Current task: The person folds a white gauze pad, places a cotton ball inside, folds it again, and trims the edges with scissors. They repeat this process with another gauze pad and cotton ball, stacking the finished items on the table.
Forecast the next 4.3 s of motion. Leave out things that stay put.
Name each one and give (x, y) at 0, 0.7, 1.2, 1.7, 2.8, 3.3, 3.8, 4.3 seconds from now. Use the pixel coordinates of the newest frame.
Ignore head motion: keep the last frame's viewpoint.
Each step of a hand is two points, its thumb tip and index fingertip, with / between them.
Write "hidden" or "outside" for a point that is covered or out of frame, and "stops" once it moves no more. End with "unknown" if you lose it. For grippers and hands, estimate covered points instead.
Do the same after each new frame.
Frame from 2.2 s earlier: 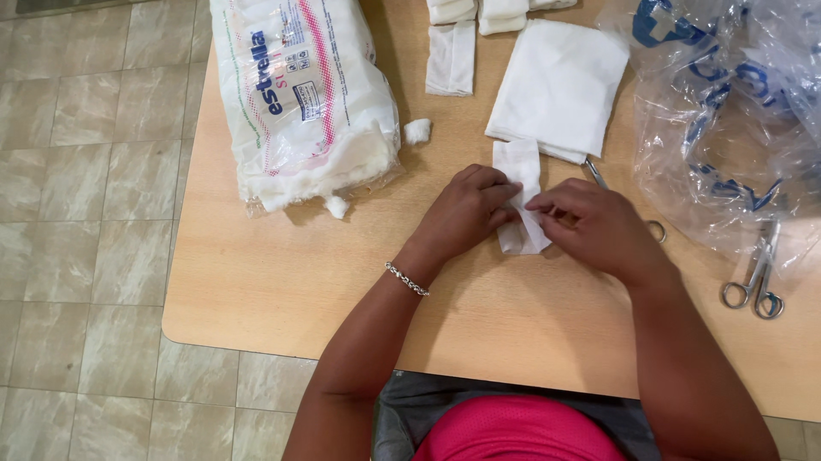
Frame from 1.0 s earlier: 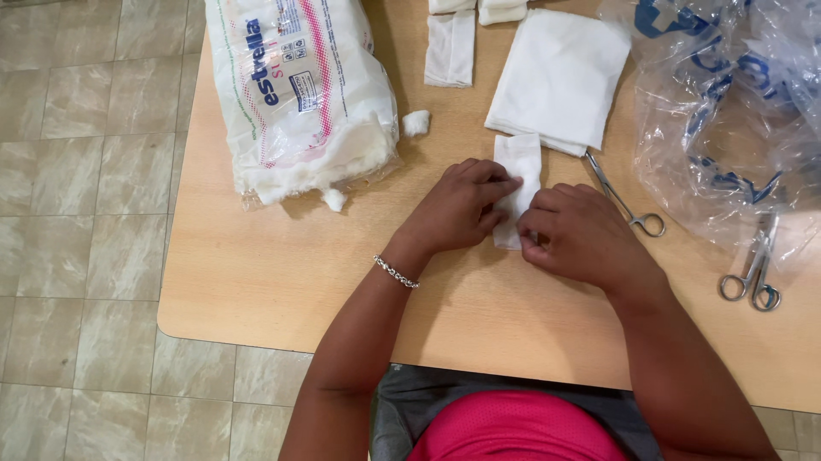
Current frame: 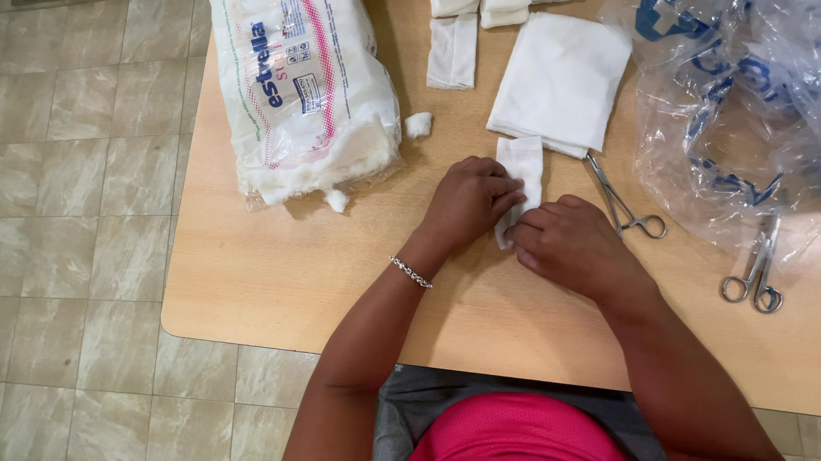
left hand: (520, 195)/(521, 186) (517, 218)/(513, 212) (516, 210)/(506, 216) (514, 209)/(512, 199) (521, 214)/(523, 207) (523, 214)/(518, 208) (524, 214)/(521, 197) (526, 219)/(521, 194)
right hand: (518, 245)/(526, 238) (526, 209)/(523, 196) (534, 214)/(544, 196) (531, 209)/(546, 197) (536, 169)/(547, 149) (521, 171)/(533, 160) (532, 199)/(533, 186) (523, 232)/(548, 214)

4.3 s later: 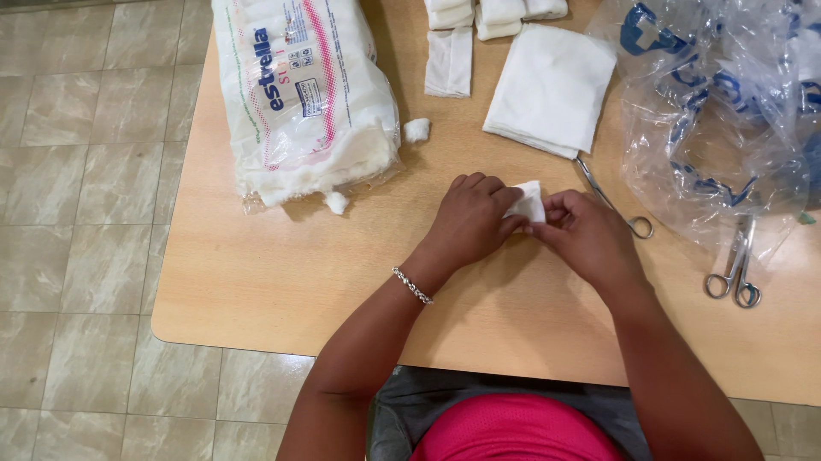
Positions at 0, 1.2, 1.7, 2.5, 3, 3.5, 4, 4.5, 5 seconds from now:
left hand: (521, 219)/(516, 196) (515, 201)/(519, 199) (521, 206)/(520, 204) (516, 206)/(518, 204) (515, 198)/(515, 200) (525, 208)/(520, 206) (519, 199)/(525, 195) (530, 217)/(527, 192) (529, 206)/(520, 196)
right hand: (520, 231)/(542, 215) (540, 218)/(541, 209) (550, 212)/(546, 200) (538, 210)/(550, 208) (529, 212)/(532, 205) (526, 209)/(533, 204) (517, 219)/(534, 205) (546, 207)/(556, 190) (537, 201)/(548, 197)

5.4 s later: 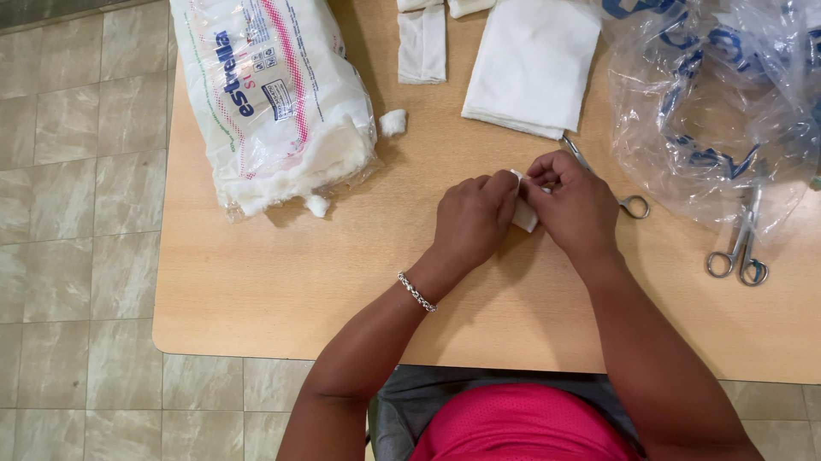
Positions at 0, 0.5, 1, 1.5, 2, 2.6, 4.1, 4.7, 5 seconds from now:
small folded white gauze pad: (522, 205) (520, 200) (535, 183) (517, 171) (518, 170) (493, 161) (497, 167) (489, 163) (487, 162)
slim steel scissor-handled forceps: (598, 181) (598, 181) (598, 181) (598, 181) (598, 181) (590, 188) (554, 197) (554, 194) (547, 197)
left hand: (512, 194)/(509, 191) (513, 205)/(503, 184) (536, 204)/(495, 151) (513, 166)/(509, 154) (507, 168)/(502, 158) (484, 160)/(474, 143) (497, 160)/(491, 138) (485, 155)/(480, 133) (483, 153)/(478, 132)
right hand: (521, 185)/(531, 179) (531, 191)/(540, 164) (545, 179)/(546, 161) (527, 174)/(538, 159) (535, 162)/(559, 158) (585, 190)/(585, 181) (542, 182)/(534, 164) (542, 187)/(539, 166) (540, 187)/(531, 168)

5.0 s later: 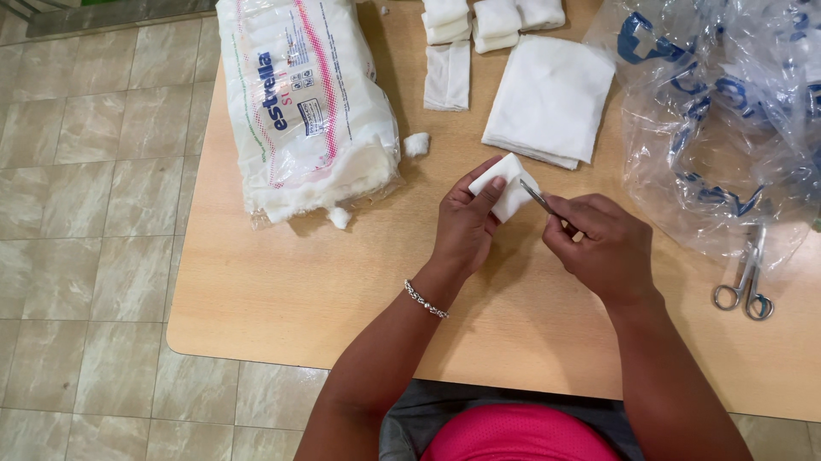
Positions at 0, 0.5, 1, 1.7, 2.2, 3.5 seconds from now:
small folded white gauze pad: (505, 187) (518, 194) (513, 193) (500, 185) (510, 183) (542, 205)
slim steel scissor-handled forceps: (564, 222) (575, 222) (569, 225) (559, 219) (532, 238) (588, 219)
left hand: (503, 178)/(498, 159) (521, 188)/(514, 165) (515, 185)/(509, 162) (498, 175)/(495, 157) (485, 180)/(493, 161) (534, 218)/(516, 171)
right hand: (556, 212)/(548, 194) (556, 207)/(556, 191) (553, 207)/(551, 192) (552, 211)/(545, 196) (520, 227)/(514, 217) (560, 204)/(566, 194)

